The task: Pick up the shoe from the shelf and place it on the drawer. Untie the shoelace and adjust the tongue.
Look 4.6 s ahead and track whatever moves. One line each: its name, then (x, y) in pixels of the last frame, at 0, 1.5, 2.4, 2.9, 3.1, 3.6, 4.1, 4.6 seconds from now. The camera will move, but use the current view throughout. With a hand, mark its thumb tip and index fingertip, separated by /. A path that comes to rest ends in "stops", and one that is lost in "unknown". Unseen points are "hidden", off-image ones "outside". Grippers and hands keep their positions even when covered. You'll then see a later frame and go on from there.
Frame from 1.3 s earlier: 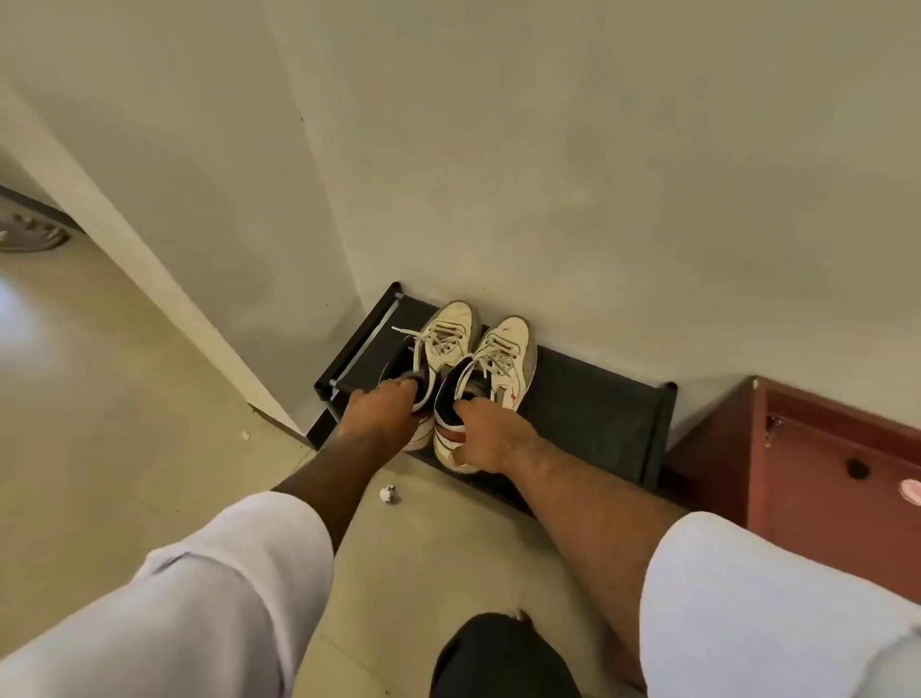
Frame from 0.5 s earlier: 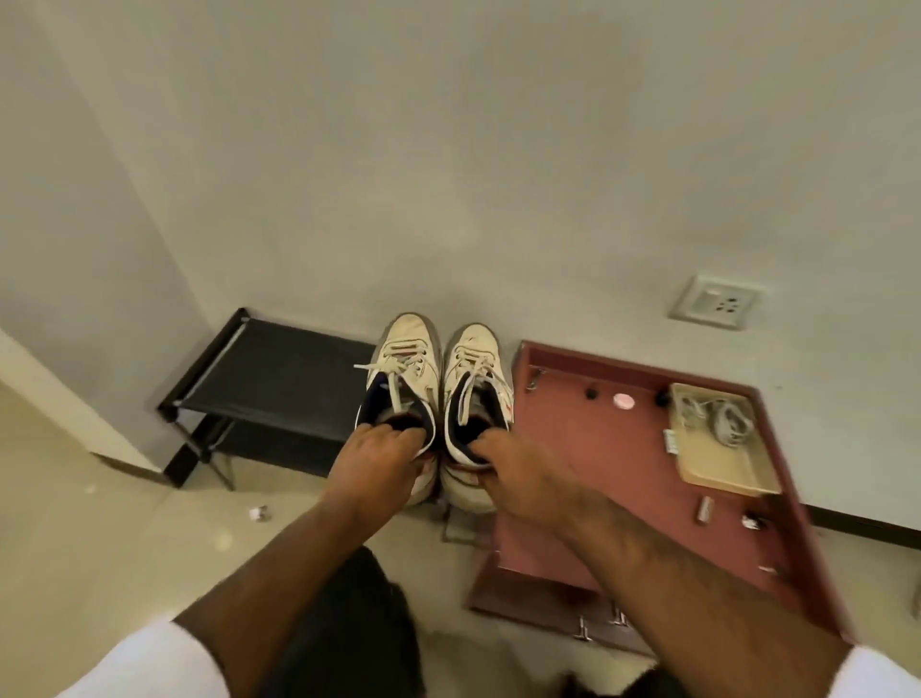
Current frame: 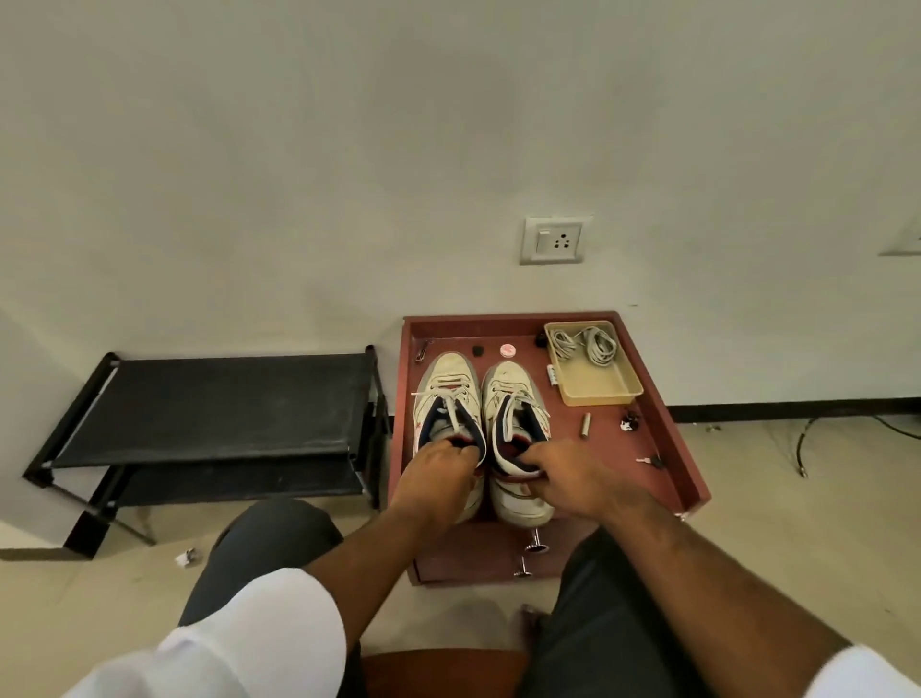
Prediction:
white sneaker: (448, 422) (441, 424) (441, 424) (440, 428) (439, 430) (432, 436) (432, 436) (437, 451)
white shoelace: (448, 394) (437, 397) (440, 398) (441, 405) (438, 410) (434, 406) (430, 407) (435, 423)
left hand: (471, 468)/(471, 451) (422, 389)/(436, 383) (339, 374)/(340, 369) (437, 433)/(438, 407) (436, 433)/(433, 411) (400, 418)/(388, 404) (355, 412)/(338, 397) (405, 462)/(402, 412)
right hand: (536, 490)/(512, 474) (450, 406)/(447, 401) (518, 351)/(520, 343) (452, 422)/(451, 405) (444, 428)/(441, 408) (467, 412)/(466, 399) (514, 391)/(528, 360) (486, 447)/(485, 425)

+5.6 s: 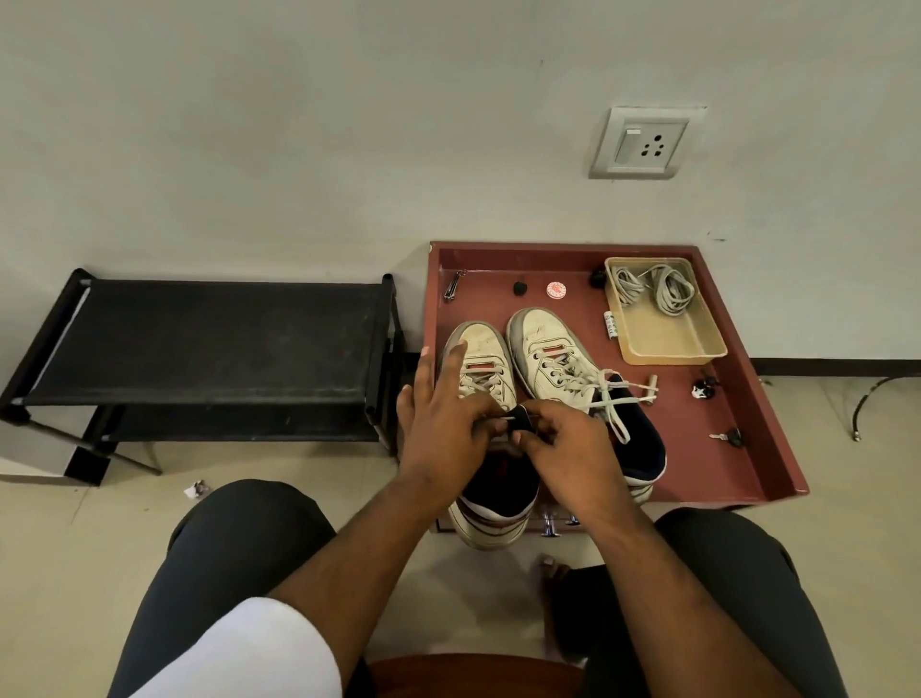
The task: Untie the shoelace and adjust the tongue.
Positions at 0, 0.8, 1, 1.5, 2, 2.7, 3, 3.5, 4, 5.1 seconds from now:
white sneaker: (492, 430) (478, 429) (484, 430) (483, 431) (485, 430) (489, 451) (489, 450) (492, 451) (494, 452) (484, 452)
white shoelace: (484, 387) (478, 393) (484, 390) (489, 398) (491, 399) (492, 414) (490, 416) (493, 410) (490, 412) (486, 418)
left hand: (500, 418)/(503, 409) (451, 396)/(452, 410) (445, 401)/(447, 419) (449, 398)/(451, 411) (456, 400)/(462, 379) (479, 437)/(489, 394) (477, 415)/(480, 406) (483, 411)/(483, 405) (493, 439)/(496, 421) (439, 417)/(456, 421)
right hand: (514, 431)/(509, 405) (483, 408)/(480, 402) (515, 391)/(516, 363) (571, 367)/(579, 345) (585, 353)/(614, 323) (525, 446)/(514, 415) (523, 444)/(512, 419) (520, 443)/(510, 420) (518, 440)/(510, 421) (534, 398)/(531, 390)

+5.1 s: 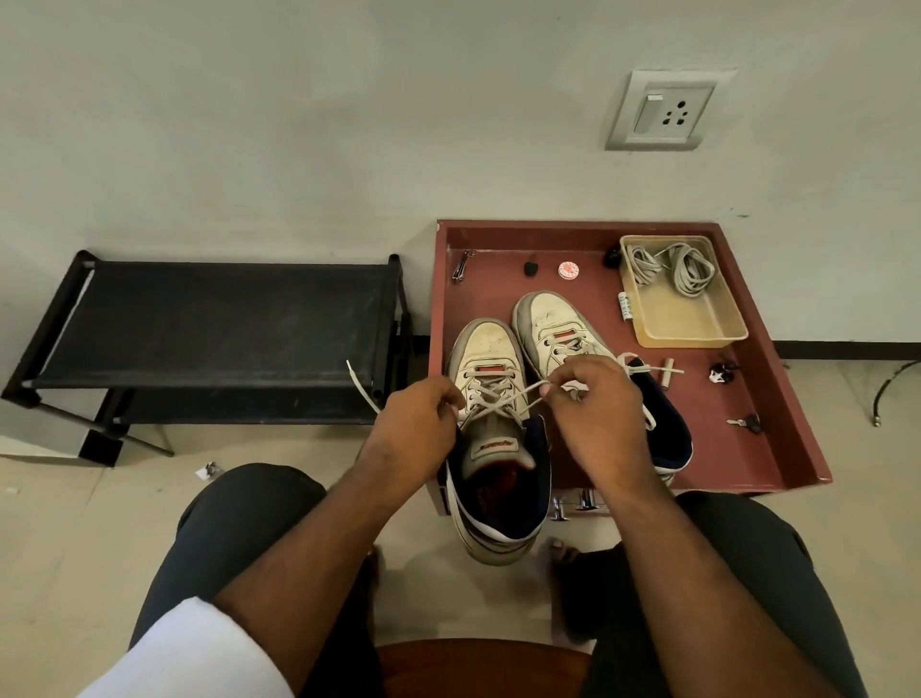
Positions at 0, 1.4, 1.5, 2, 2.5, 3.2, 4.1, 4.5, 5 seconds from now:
left hand: (447, 402)/(464, 405) (467, 416)/(464, 421) (466, 416)/(466, 413) (474, 409)/(483, 405) (482, 427)/(499, 382) (499, 416)/(514, 395) (450, 360)/(446, 355) (470, 372)/(479, 372) (499, 406)/(504, 402)
right hand: (545, 383)/(543, 374) (499, 394)/(494, 389) (554, 355)/(552, 346) (497, 421)/(512, 381) (517, 417)/(528, 389) (523, 413)/(515, 405) stops

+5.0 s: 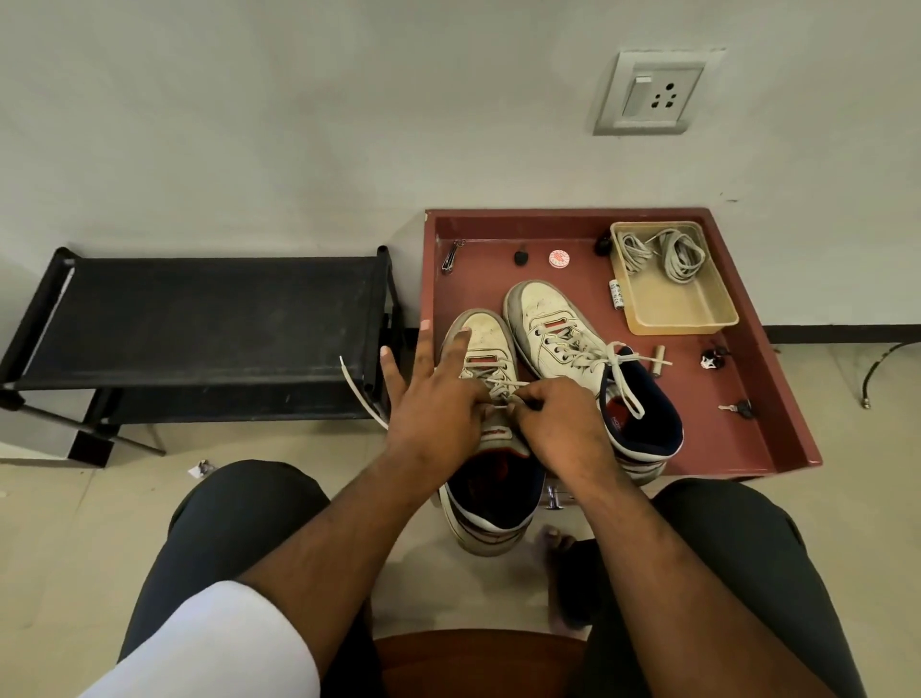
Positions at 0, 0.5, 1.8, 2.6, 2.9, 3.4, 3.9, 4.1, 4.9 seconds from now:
white shoelace: (495, 383) (468, 390) (485, 382) (483, 385) (482, 382) (476, 384) (492, 378) (489, 380) (482, 380)
left hand: (490, 397)/(494, 393) (341, 343)/(306, 345) (447, 400)/(455, 411) (447, 397)/(455, 390) (449, 400)/(468, 396) (425, 404)/(432, 386) (472, 388)/(477, 374) (465, 382)/(470, 374) (469, 366)/(472, 368)
right hand: (513, 399)/(507, 398) (508, 402)/(509, 394) (554, 344)/(554, 329) (614, 322)/(632, 325) (489, 395)/(505, 377) (535, 397)/(531, 402) (525, 394)/(513, 380) stops

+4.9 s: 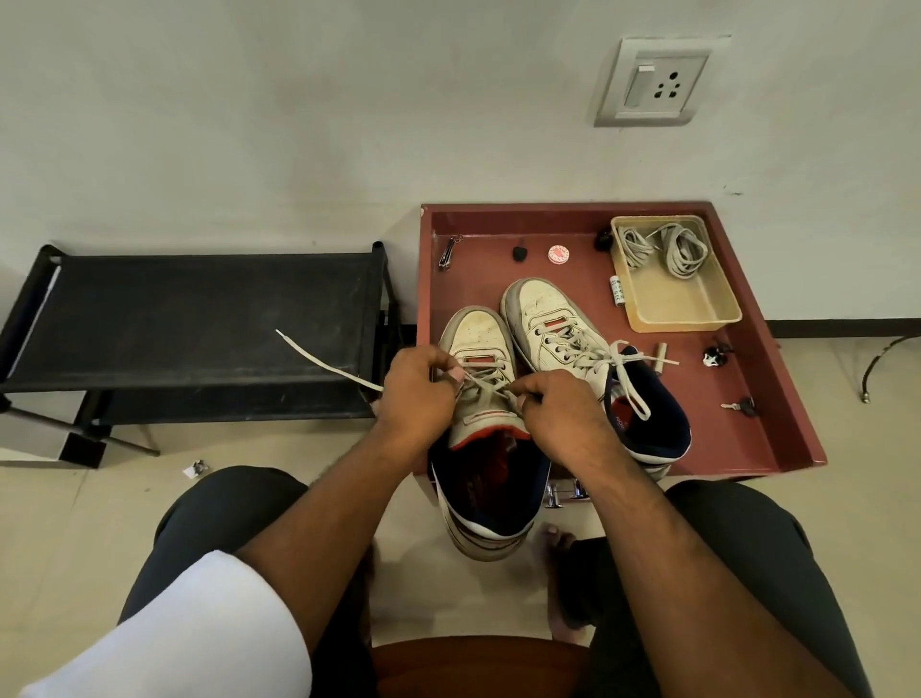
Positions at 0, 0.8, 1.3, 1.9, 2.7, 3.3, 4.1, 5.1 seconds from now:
white shoelace: (482, 381) (471, 380) (485, 383) (467, 374) (461, 378) (475, 380) (469, 378) (461, 384)
left hand: (468, 367)/(471, 370) (420, 361)/(433, 360) (484, 391)/(475, 382) (404, 334)/(420, 334) (388, 319)/(395, 325) (460, 362)/(464, 335) (412, 337)/(418, 332) (447, 340)/(444, 343)
right hand: (527, 394)/(508, 381) (522, 395)/(506, 371) (523, 395)/(507, 385) (525, 397)/(505, 390) (508, 397)/(503, 380) (518, 394)/(507, 386) (513, 392)/(504, 387) (500, 391)/(490, 364)

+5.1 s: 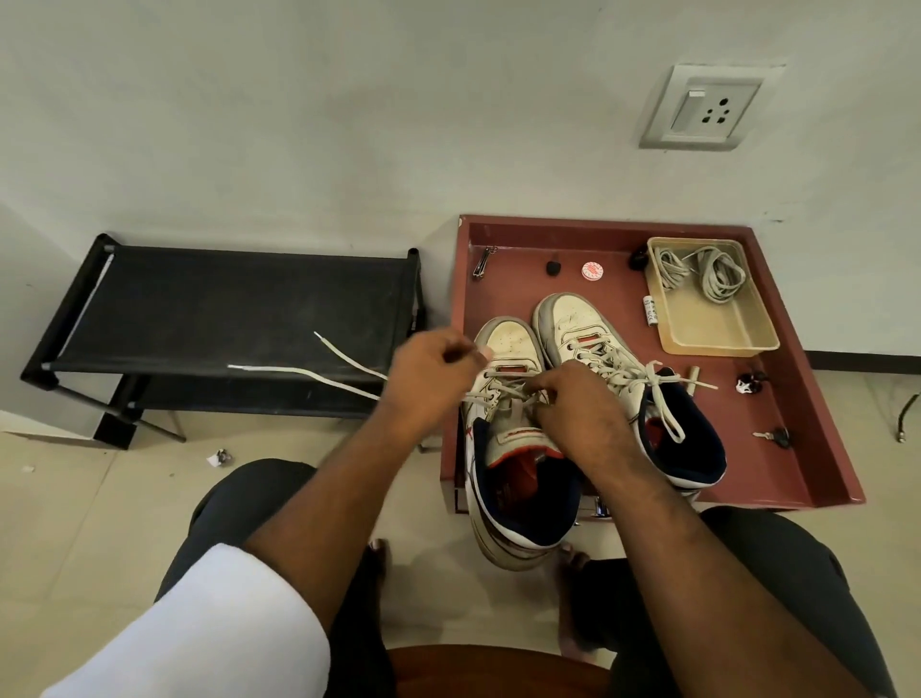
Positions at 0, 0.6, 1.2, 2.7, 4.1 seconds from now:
white shoelace: (495, 393) (504, 386) (504, 387) (519, 390) (519, 381)
left hand: (484, 349)/(480, 352) (475, 403)/(482, 409) (481, 403)/(477, 408) (484, 403)/(479, 403) (506, 386)/(512, 379)
right hand: (531, 402)/(522, 375) (523, 401)/(519, 387) (530, 391)/(526, 388) (591, 332)/(593, 305) (548, 396)/(535, 386)

